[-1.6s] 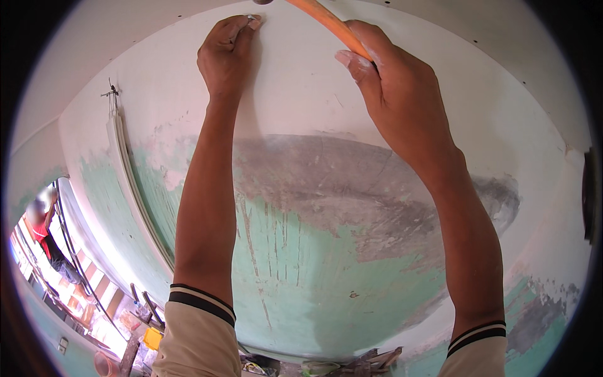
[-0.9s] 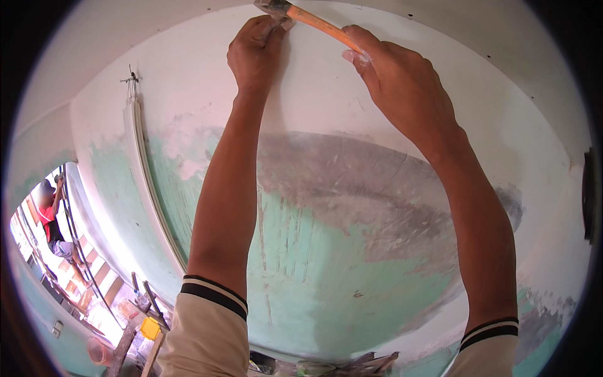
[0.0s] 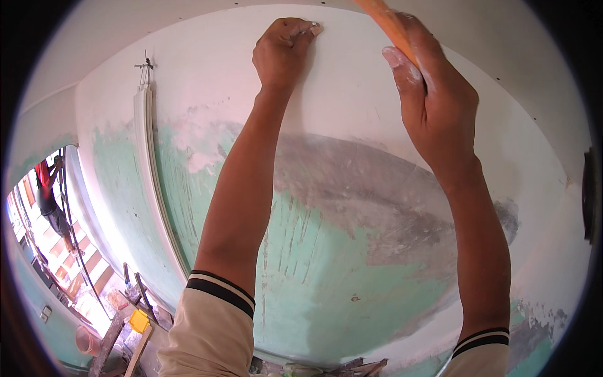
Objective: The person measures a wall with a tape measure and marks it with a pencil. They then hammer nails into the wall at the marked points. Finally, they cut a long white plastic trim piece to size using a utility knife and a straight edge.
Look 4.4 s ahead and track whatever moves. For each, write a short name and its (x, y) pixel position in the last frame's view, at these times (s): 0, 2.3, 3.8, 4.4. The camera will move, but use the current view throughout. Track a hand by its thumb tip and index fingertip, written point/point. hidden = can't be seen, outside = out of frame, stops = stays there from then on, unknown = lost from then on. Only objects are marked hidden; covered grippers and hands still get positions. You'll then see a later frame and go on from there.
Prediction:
orange-handled claw hammer: (388, 23) (339, 304) (104, 274) (92, 226)
small metal nail: (311, 25) hidden hidden (82, 227)
right hand: (387, 52)/(389, 20) (310, 315)/(313, 320) (102, 286)/(103, 285) (89, 233)/(91, 229)

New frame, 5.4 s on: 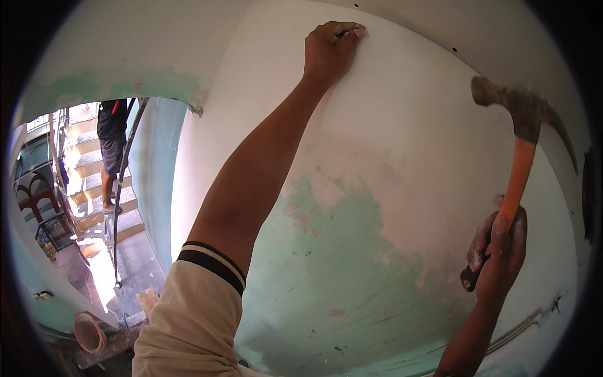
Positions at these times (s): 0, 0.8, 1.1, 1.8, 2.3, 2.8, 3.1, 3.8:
orange-handled claw hammer: (517, 179) (469, 84) (413, 42) (392, 30) (407, 18) (378, 21) (408, 14) (410, 12)
right hand: (507, 214)/(493, 203) (474, 131)/(472, 108) (436, 83)/(437, 52) (426, 73)/(418, 41) (416, 53)/(409, 17) (410, 53)/(403, 19) (410, 48)/(405, 11) (409, 48)/(404, 8)

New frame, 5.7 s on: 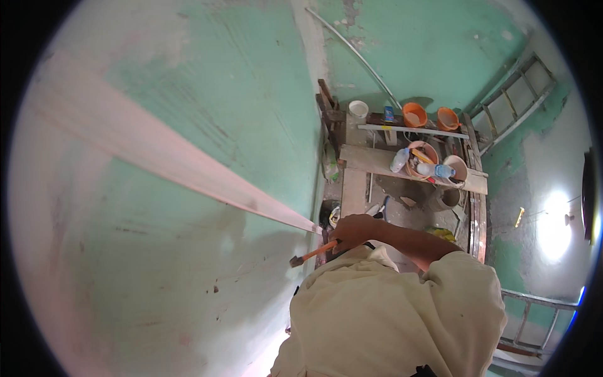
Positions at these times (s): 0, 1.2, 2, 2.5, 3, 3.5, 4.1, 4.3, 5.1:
orange-handled claw hammer: (318, 252) (397, 250) (407, 178) (404, 168) (421, 155) stops
left hand: outside (362, 131)/(359, 129) (362, 125)/(359, 128) (363, 147)/(358, 149) (360, 156)/(356, 151) (356, 155)/(353, 152) (360, 162)/(356, 165) (362, 163)/(357, 165) (381, 134)/(380, 135)
right hand: (339, 252)/(339, 245) (403, 234)/(405, 239) (412, 149)/(415, 155) (408, 143)/(412, 146) (417, 134)/(420, 137) (408, 151)/(410, 154) (384, 179)/(385, 186) (387, 182)/(389, 190) (415, 172)/(416, 177)

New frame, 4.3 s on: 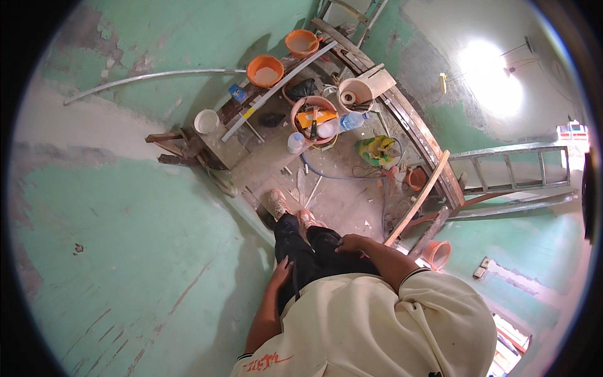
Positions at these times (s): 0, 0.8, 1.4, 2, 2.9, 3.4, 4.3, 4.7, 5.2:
water bottle with blue label: (345, 123) (345, 123) (345, 123) (345, 123) (345, 123) (345, 123) (348, 103) (348, 89) (316, 77)
clear bottle with green-white label: (296, 142) (296, 142) (296, 142) (297, 139) (286, 137) (284, 133) stops
left hand: (293, 261)/(287, 255) (288, 231)/(283, 222) (272, 151)/(259, 149) (296, 109)/(294, 122) (289, 114)/(287, 119) (287, 112)/(285, 117) (291, 111)/(284, 115) (289, 109)/(282, 110) (284, 109)/(278, 108)
right hand: (336, 253)/(339, 247) (351, 202)/(352, 200) (327, 127)/(328, 133) (329, 123)/(326, 130) (331, 121)/(326, 125) (328, 122)/(328, 131) (335, 92)/(351, 94) (337, 78)/(348, 80) (306, 69)/(314, 70)

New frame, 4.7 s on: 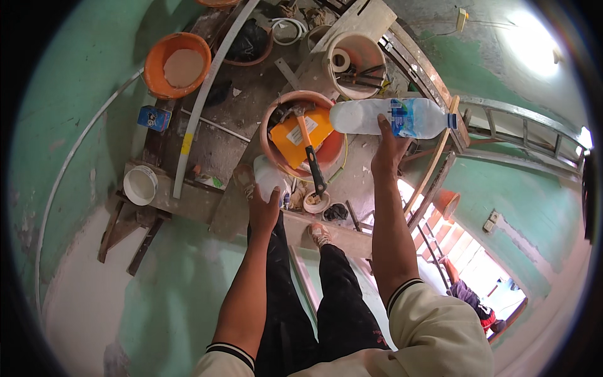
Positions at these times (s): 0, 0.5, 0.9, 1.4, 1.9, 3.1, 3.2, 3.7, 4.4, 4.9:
orange-handled claw hammer: (307, 144) (307, 144) (307, 144) (307, 144) (307, 144) (346, 129) (367, 108) (361, 85) stops
water bottle with blue label: (392, 118) (323, 101) (227, 154) (182, 182) (134, 163) (144, 152) (143, 152) (144, 144) stops
clear bottle with green-white label: (269, 178) (271, 181) (271, 179) (271, 179) (271, 179) (271, 179) (271, 179) (271, 179) (245, 178) (191, 206)
left hand: (276, 188)/(259, 183) (269, 199)/(252, 189) (202, 206)/(161, 190) (158, 199)/(139, 192) (120, 170)/(112, 182) (139, 158)/(120, 167) (140, 165)/(120, 173) (231, 192)/(234, 198) (234, 200)/(237, 200) (179, 241)/(172, 234)
right hand: (383, 119)/(403, 112) (297, 108)/(315, 95) (197, 185)/(198, 150) (173, 193)/(163, 160) (266, 179)/(270, 167) (329, 161)/(338, 161) (347, 138)/(354, 140) (354, 127)/(375, 120) (345, 167)/(336, 173) (328, 130)/(318, 140)

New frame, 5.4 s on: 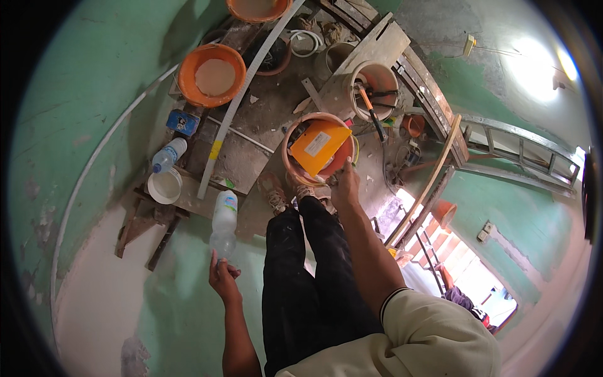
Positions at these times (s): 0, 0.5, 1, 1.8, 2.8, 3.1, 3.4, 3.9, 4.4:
clear bottle with green-white label: (224, 224) (238, 194) (380, 48) (437, 78) hidden hidden hidden hidden (476, 101)
metal try square with red handle: (315, 97) (315, 97) (315, 97) (315, 97) (315, 97) (315, 97) (315, 97) (355, 149) (366, 283)
left hand: (223, 261)/(215, 251) (241, 224)/(240, 221) (386, 52)/(378, 53) (443, 62)/(438, 59) (330, 216)/(316, 207) (333, 244)/(315, 228) (325, 226)/(312, 215) (327, 224)/(317, 211) (340, 283)/(334, 265)
right hand: (348, 159)/(341, 168) (361, 177)/(352, 181) (359, 198)/(365, 195) (352, 253)/(346, 255) (372, 222)/(366, 219) (371, 196)/(365, 201) (363, 134)/(363, 139) (381, 154)/(382, 158) (395, 293)/(395, 290)

